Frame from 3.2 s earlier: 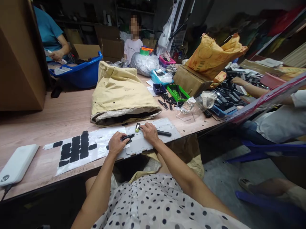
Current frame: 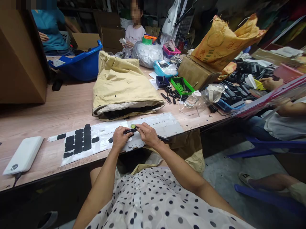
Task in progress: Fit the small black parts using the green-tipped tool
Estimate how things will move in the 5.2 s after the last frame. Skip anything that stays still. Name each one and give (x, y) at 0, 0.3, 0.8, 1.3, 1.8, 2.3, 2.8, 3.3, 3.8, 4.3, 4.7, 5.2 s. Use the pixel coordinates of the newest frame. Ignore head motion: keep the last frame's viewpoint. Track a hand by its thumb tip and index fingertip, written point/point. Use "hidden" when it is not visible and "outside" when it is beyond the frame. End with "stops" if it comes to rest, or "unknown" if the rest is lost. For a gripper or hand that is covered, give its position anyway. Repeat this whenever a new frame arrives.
small green-tipped hammer with black handle: (149, 134) (148, 134) (151, 135) (154, 124) (154, 125) (154, 124) (153, 124) (153, 124) (154, 124) (147, 132) (149, 132) (154, 124)
slim black plastic part: (130, 131) (130, 130) (130, 131) (131, 130) (141, 158) hidden hidden hidden hidden hidden hidden hidden
left hand: (131, 132)/(130, 130) (131, 132)/(130, 132) (131, 132)/(131, 131) (130, 132)/(129, 131) (140, 159)/(140, 159) (137, 150)/(138, 152) (113, 119)/(113, 118) (130, 129)/(131, 128) (129, 130)/(129, 129) stops
right hand: (138, 129)/(133, 126) (135, 130)/(130, 126) (138, 130)/(134, 127) (144, 122)/(139, 120) (143, 122)/(139, 120) (143, 122)/(140, 120) (142, 123)/(139, 120) (142, 122)/(140, 120) (142, 122)/(139, 120) (134, 127)/(130, 124) (136, 128)/(133, 126) (143, 121)/(139, 120)

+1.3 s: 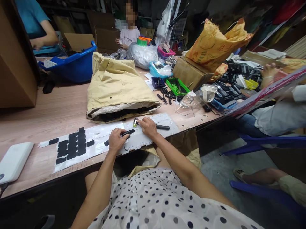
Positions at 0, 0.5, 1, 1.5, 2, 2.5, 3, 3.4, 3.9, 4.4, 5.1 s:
small green-tipped hammer with black handle: (151, 125) (150, 126) (151, 125) (150, 125) (150, 125) (151, 125) (144, 133) (146, 134) (151, 125) stops
slim black plastic part: (127, 132) (139, 160) hidden hidden hidden hidden hidden hidden hidden hidden hidden
slim black plastic part: hidden hidden hidden hidden (127, 131) (127, 132) (126, 131) (127, 131) (127, 132) (134, 140) hidden
left hand: (126, 134)/(126, 133) (137, 161)/(137, 161) (134, 152)/(135, 154) (109, 121)/(108, 120) (127, 131)/(127, 130) (126, 132)/(125, 132) (127, 133)/(125, 132) (128, 132)/(126, 132) (127, 133)/(125, 132) (132, 143)/(132, 142) (137, 158)/(136, 162)
right hand: (140, 123)/(136, 122) (139, 124)/(136, 122) (139, 124)/(136, 122) (139, 124)/(136, 122) (139, 124)/(136, 122) (139, 124)/(136, 122) (131, 129)/(126, 126) (133, 130)/(129, 128) (140, 122)/(136, 121) stops

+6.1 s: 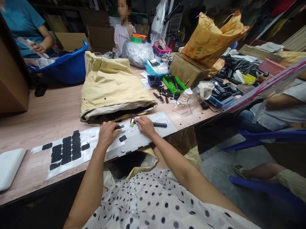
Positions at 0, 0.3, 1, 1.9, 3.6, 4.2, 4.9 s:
small green-tipped hammer with black handle: (148, 123) (149, 124) (142, 135) (150, 125) (148, 125) (149, 124) (142, 134)
slim black plastic part: (118, 127) (123, 132) (123, 133) (124, 133) hidden hidden hidden
left hand: (119, 128)/(119, 127) (124, 134)/(123, 130) (123, 133)/(123, 132) (123, 134)/(123, 132) (106, 117)/(105, 118) (123, 135)/(122, 132) (125, 134)/(124, 132)
right hand: (136, 123)/(134, 122) (137, 123)/(134, 121) (129, 131)/(124, 128) (138, 122)/(134, 121) (138, 123)/(134, 121) (138, 123)/(135, 120) (130, 130)/(124, 128)

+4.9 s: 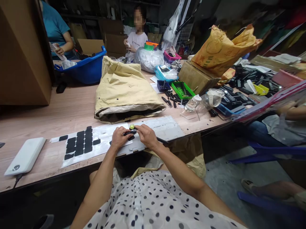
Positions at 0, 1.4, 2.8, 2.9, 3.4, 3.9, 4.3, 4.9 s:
small green-tipped hammer with black handle: (149, 135) (157, 129) (156, 129) (155, 129) (156, 129) (156, 131) (146, 137) (151, 136)
left hand: (131, 133)/(131, 132) (129, 134)/(129, 133) (121, 116)/(121, 118) (121, 116)/(120, 117) (128, 133)/(128, 130) (129, 133)/(129, 131) stops
right hand: (137, 130)/(132, 127) (147, 125)/(143, 123) (145, 125)/(143, 123) (145, 125)/(143, 123) (145, 125)/(143, 123) (144, 126)/(140, 123) (134, 132)/(129, 129) (140, 129)/(135, 125)

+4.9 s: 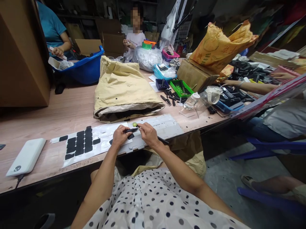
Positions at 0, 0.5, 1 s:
small green-tipped hammer with black handle: (151, 134) (157, 129) (156, 129)
right hand: (140, 128)/(135, 124) (146, 125)/(143, 123) (145, 125)/(142, 122)

